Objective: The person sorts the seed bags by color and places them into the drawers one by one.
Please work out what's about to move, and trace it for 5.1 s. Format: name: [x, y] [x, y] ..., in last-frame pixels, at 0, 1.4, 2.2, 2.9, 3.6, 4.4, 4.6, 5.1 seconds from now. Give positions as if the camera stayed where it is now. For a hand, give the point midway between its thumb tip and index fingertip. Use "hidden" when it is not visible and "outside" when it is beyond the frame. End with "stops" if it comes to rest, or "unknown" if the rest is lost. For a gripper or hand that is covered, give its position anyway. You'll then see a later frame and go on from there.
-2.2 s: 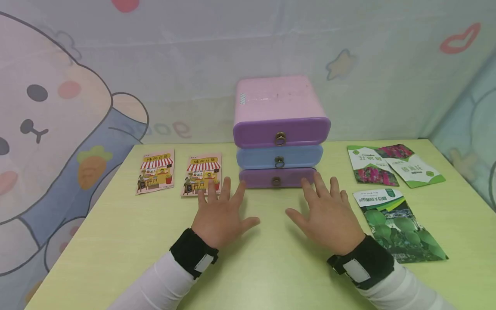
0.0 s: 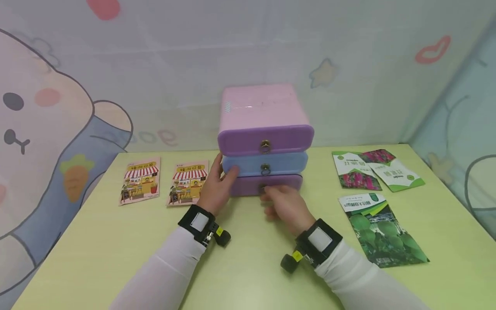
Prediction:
purple plastic drawer with ring pull: [265, 183] [265, 185] [266, 188] [267, 192] [268, 194] [269, 198] stops
right hand: [271, 188] [269, 189] [272, 196] [273, 201] [275, 203] [275, 213] [276, 216] [277, 219]

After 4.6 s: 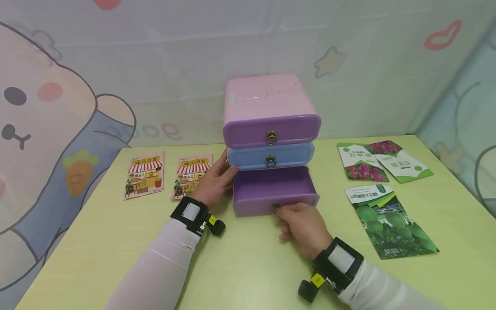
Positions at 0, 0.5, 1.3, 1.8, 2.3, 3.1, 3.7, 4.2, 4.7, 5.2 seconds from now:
right hand: [281, 210] [282, 213] [284, 219] [283, 219] [283, 219] [283, 219] [283, 219] [283, 222] [283, 223] [281, 226]

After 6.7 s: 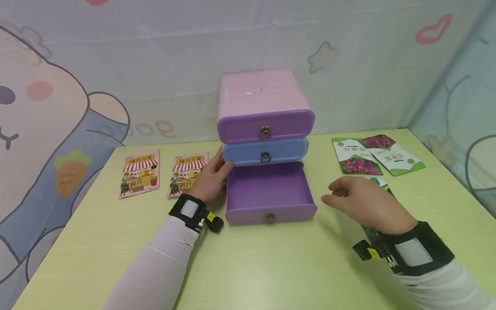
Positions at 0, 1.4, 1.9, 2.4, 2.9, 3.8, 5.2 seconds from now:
large green vegetable seed bag: [381, 213] [381, 213] [381, 213] [381, 213] [381, 213] [380, 215] [332, 186]
right hand: [324, 191] [329, 203] [327, 205] [327, 206] [327, 206] [374, 206] [344, 168]

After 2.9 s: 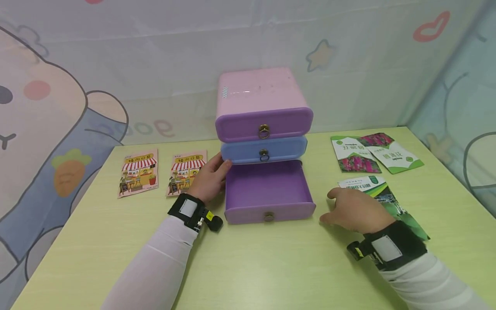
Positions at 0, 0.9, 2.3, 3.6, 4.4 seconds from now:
large green vegetable seed bag: [384, 210] [378, 213] [331, 184] [308, 207] [290, 194]
right hand: [326, 204] [373, 204] [343, 167] [316, 184] [314, 179]

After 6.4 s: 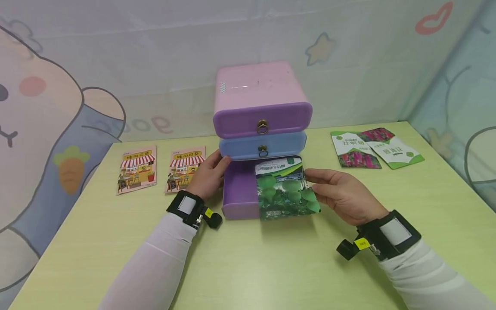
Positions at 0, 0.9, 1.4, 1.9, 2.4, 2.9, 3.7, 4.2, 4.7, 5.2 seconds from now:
large green vegetable seed bag: [286, 188] [268, 181] stops
right hand: [310, 177] [307, 180] [314, 172] [311, 180] [297, 199] [282, 215] [291, 218] [288, 219] [288, 217] [279, 217]

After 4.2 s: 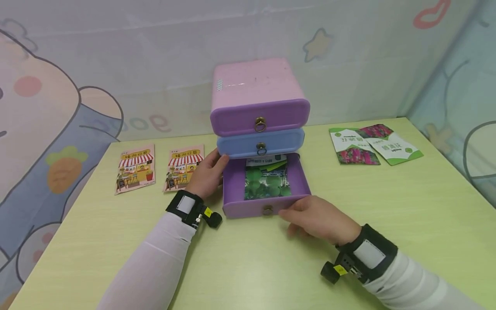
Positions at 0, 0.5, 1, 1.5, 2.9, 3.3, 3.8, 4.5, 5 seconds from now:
right hand: [286, 217] [287, 214] [278, 215] [273, 215] [272, 217] [271, 215] [272, 213] [274, 209] [275, 207]

